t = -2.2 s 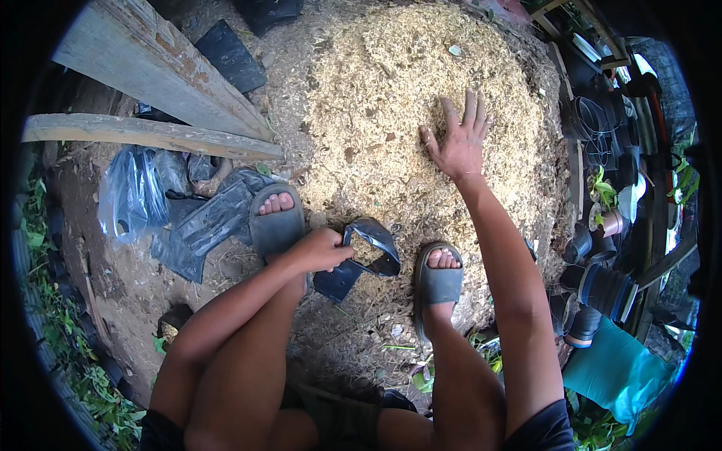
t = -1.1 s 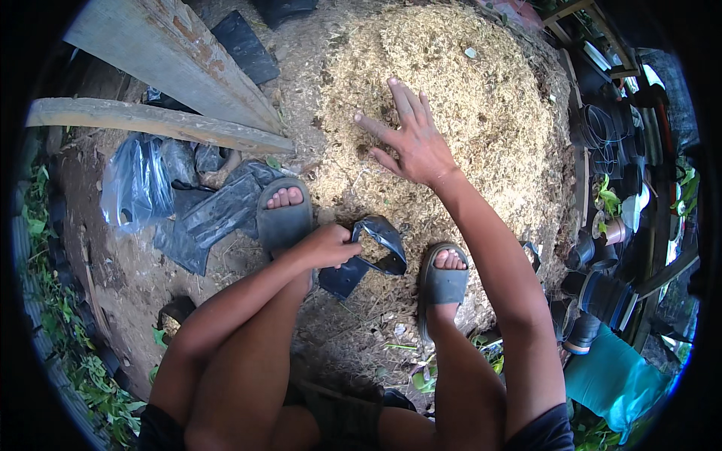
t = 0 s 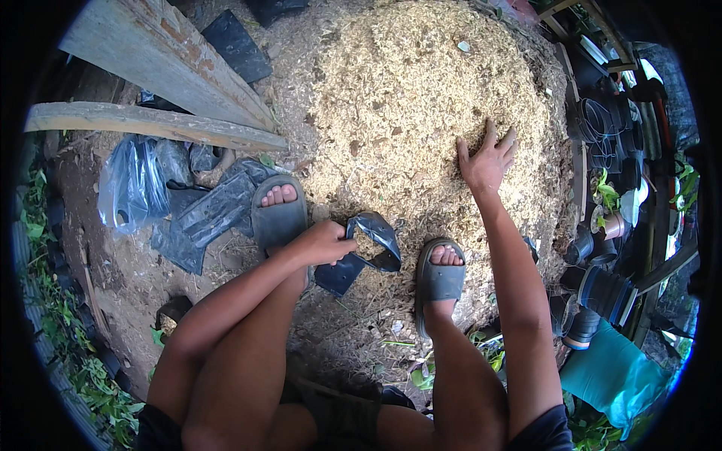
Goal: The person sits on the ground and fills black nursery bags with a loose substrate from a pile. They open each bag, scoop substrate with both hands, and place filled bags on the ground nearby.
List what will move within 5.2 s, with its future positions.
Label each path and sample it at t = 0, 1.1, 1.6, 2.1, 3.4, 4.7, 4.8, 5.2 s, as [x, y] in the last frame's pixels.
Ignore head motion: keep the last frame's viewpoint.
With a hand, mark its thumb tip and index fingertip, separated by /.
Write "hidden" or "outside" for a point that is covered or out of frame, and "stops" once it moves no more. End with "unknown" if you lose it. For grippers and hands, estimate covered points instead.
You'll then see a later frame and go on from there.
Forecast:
left hand: [354, 243]/[339, 254] [354, 231]/[367, 223] [360, 233]/[375, 208] [363, 231]/[373, 200] [356, 239]/[367, 207] [345, 218]/[334, 206] [347, 221]/[336, 209] [344, 243]/[323, 247]
right hand: [466, 138]/[487, 119] [484, 148]/[486, 134] [402, 221]/[395, 197] [372, 241]/[372, 217] [466, 174]/[468, 154] [396, 232]/[405, 233] stops

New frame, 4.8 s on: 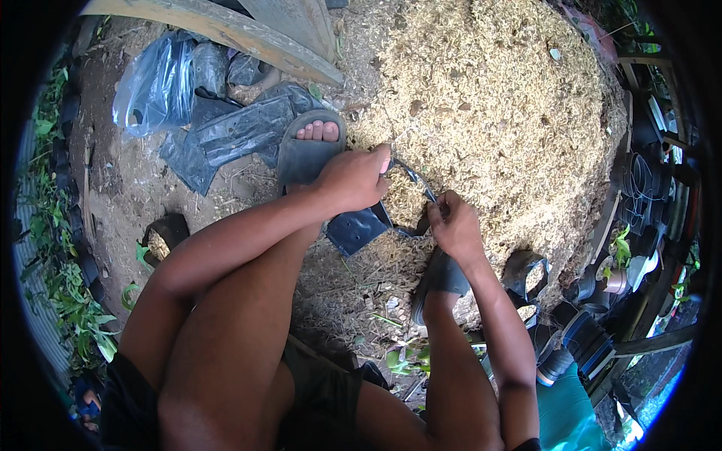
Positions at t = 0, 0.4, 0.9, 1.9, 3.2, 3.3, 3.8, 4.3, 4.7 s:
black plastic nursery bag: [406, 200] [403, 202] [398, 204] [387, 201] [391, 207] stops
left hand: [383, 181]/[376, 164] [373, 203]/[348, 200] [369, 198]/[353, 194] [365, 194]/[350, 191] [368, 194]/[353, 194] [370, 195]/[354, 194] [369, 195]/[353, 193] [371, 194]/[353, 192] [366, 203]/[347, 198]
right hand: [432, 205]/[438, 210] [432, 204]/[438, 212] [419, 218]/[427, 223] [389, 230]/[398, 196] [532, 167]/[544, 161] [501, 169]/[515, 154] [392, 216]/[390, 192] [407, 215]/[419, 205] [412, 214]/[422, 223]

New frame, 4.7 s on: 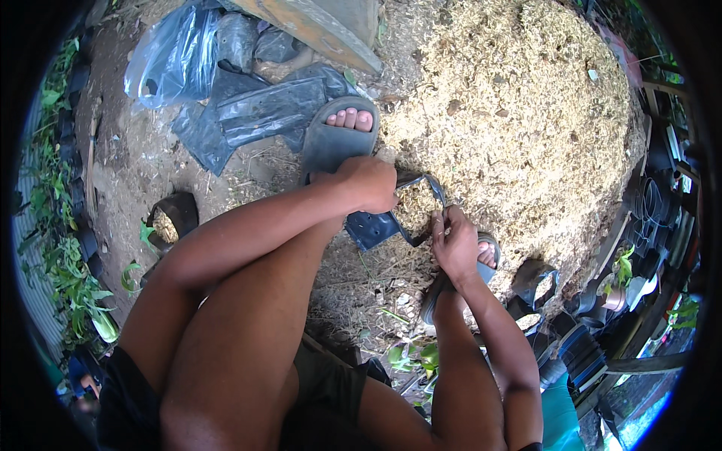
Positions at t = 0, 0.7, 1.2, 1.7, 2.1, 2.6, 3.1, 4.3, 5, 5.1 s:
left hand: [392, 199]/[372, 191] [389, 188]/[379, 172] [393, 165]/[407, 159] [408, 178]/[408, 178] [419, 175]/[413, 170] [394, 218]/[390, 216] [384, 204]/[382, 203] [393, 202]/[389, 202] stops
right hand: [436, 214]/[445, 223] [433, 225]/[454, 234] [446, 222]/[452, 232] [447, 214]/[454, 223] [453, 201]/[459, 218] [454, 203]/[457, 220] [512, 179]/[543, 174] [460, 202]/[454, 180] [503, 174]/[514, 157] [509, 182]/[514, 165]

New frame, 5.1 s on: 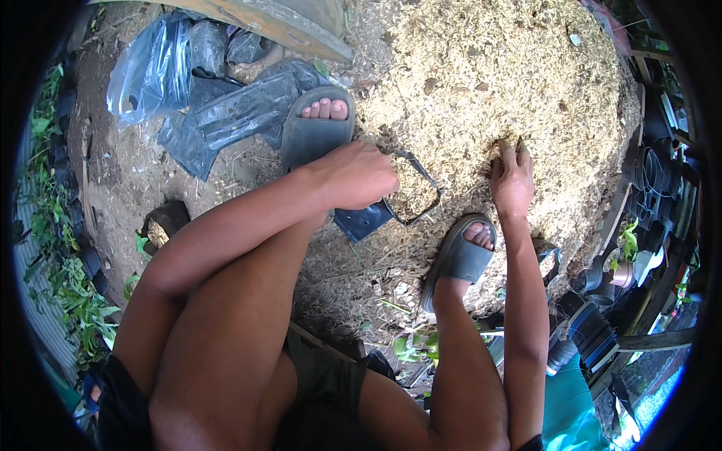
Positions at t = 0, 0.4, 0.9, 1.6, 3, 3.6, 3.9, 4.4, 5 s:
black plastic nursery bag: [412, 187] [412, 186] [411, 186] [403, 191] [389, 193] [400, 193] [467, 180] [483, 162] [490, 165]
left hand: [375, 191]/[368, 190] [378, 192]/[369, 190] [371, 190]/[363, 187] [373, 208]/[362, 182] [372, 167]/[381, 156] [366, 170]/[381, 155] [429, 161]/[433, 151] [455, 143]/[460, 135] [462, 139]/[475, 135]
right hand: [500, 160]/[503, 142] [518, 150]/[521, 137] [474, 156]/[484, 137] [528, 189]/[539, 173] [392, 208]/[389, 176] [434, 201]/[441, 187] [499, 182]/[507, 174] [554, 130]/[581, 136] [543, 146]/[557, 138]

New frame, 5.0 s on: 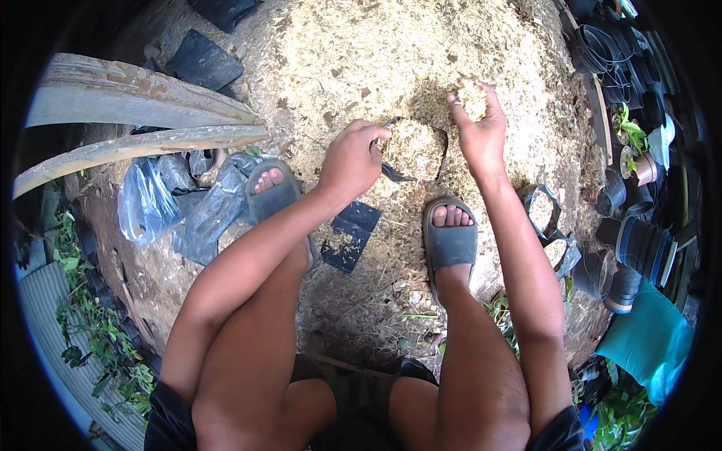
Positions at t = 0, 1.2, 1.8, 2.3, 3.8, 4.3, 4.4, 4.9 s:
left hand: [373, 145]/[384, 135] [376, 151]/[381, 129] [382, 158]/[385, 125] [378, 162]/[380, 126] [388, 159]/[391, 124] [387, 160]/[387, 128] [387, 161]/[384, 129] [392, 177]/[377, 126]
right hand: [449, 102]/[460, 86] [469, 170]/[470, 138] [416, 159]/[408, 120] [443, 66]/[479, 50] [412, 152]/[414, 122] [412, 71]/[424, 41] [389, 75]/[390, 34] [453, 84]/[443, 63]

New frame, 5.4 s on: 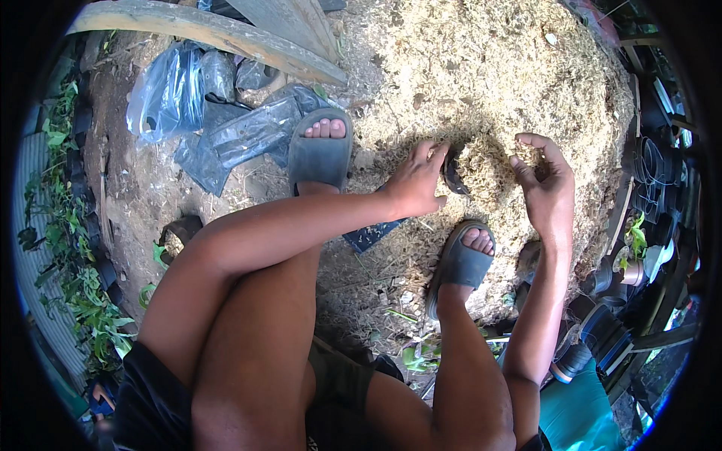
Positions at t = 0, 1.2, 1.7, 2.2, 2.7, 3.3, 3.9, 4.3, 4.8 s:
long thin metal tool: hidden hidden hidden [444, 389] [434, 384] [423, 377] [459, 379] [532, 376] hidden
left hand: [442, 199]/[445, 141] [441, 208]/[434, 153] [388, 159]/[388, 112] [348, 239]/[332, 174] outside unknown
right hand: [514, 162]/[518, 141] [532, 187]/[501, 168] [541, 223]/[530, 215] [438, 340]/[422, 341] [418, 369]/[429, 374] [409, 387]/[411, 387] [486, 351]/[500, 339] [541, 394]/[569, 372] unknown

